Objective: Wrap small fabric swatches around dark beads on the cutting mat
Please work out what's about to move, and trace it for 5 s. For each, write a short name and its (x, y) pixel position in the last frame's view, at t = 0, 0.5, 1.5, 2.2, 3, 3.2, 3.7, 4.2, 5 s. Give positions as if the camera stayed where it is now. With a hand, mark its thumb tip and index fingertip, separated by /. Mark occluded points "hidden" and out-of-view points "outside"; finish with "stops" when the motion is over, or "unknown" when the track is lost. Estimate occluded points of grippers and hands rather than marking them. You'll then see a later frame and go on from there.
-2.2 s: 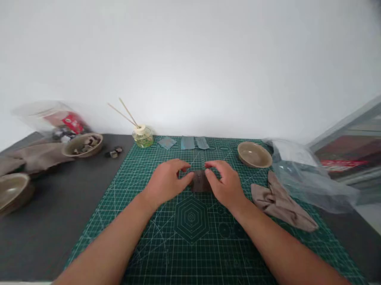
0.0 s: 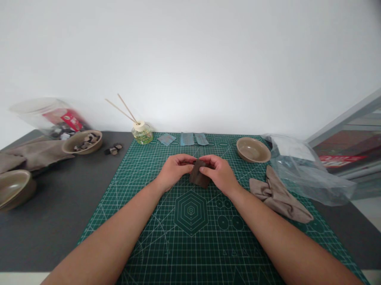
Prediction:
brown square swatch: (199, 174) (201, 173) (202, 178) (202, 179) stops
right hand: (201, 169)/(198, 161) (203, 166)/(205, 165) (199, 170)/(201, 169) (198, 169)/(201, 169) (198, 170)/(201, 169) (198, 170)/(201, 170) (199, 168)/(202, 168) (200, 168)/(203, 168) (198, 170)/(201, 171)

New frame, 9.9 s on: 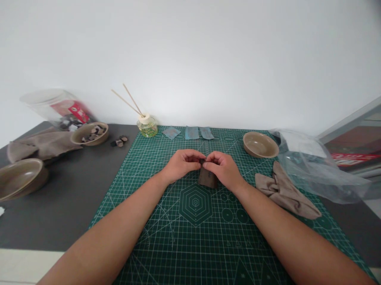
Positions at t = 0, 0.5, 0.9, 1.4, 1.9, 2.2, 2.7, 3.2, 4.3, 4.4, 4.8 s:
brown square swatch: (207, 177) (208, 177) (209, 177) (212, 178) (209, 175) (212, 177) (210, 176) (210, 175) (218, 159) (222, 154) (223, 135)
right hand: (203, 164)/(206, 165) (204, 164)/(208, 167) (205, 165)/(207, 167) (208, 165)/(209, 167) (206, 163)/(210, 166) (208, 164)/(210, 166) (206, 163)/(209, 166) (206, 162)/(209, 165) (225, 152)/(224, 148) (229, 147)/(228, 142) (228, 129)/(222, 126)

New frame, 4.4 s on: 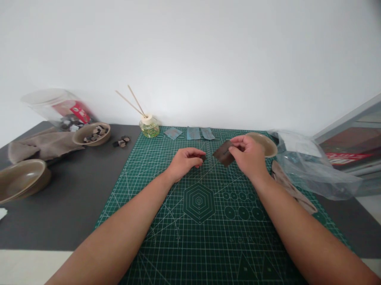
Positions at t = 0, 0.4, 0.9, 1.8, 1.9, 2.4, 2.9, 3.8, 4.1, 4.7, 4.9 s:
brown square swatch: (224, 154) (223, 135) (221, 135) (225, 135) (225, 135) stops
blue-grey square swatch: (208, 134) (208, 134) (208, 134) (212, 131) (218, 143) (219, 156) (219, 170) stops
small dark bead: (203, 158) (204, 159) (204, 158) (203, 158) (204, 158) (209, 163) stops
left hand: (202, 162)/(206, 155) (203, 163)/(207, 156) (204, 163)/(207, 156) (204, 163)/(207, 156) (204, 163)/(207, 155) (212, 166)/(211, 160) (211, 166)/(210, 159) (210, 172)/(208, 166) (210, 172)/(208, 165) (209, 167)/(207, 161) (210, 168)/(208, 164)
right hand: (231, 147)/(230, 142) (229, 130)/(222, 127) (223, 129)/(222, 126) (212, 132)/(214, 137) (216, 139)/(219, 147) (217, 155)/(215, 153) (213, 160)/(214, 166) (210, 164)/(217, 170) (210, 165)/(216, 171) (212, 165)/(215, 169) (211, 162)/(217, 169)

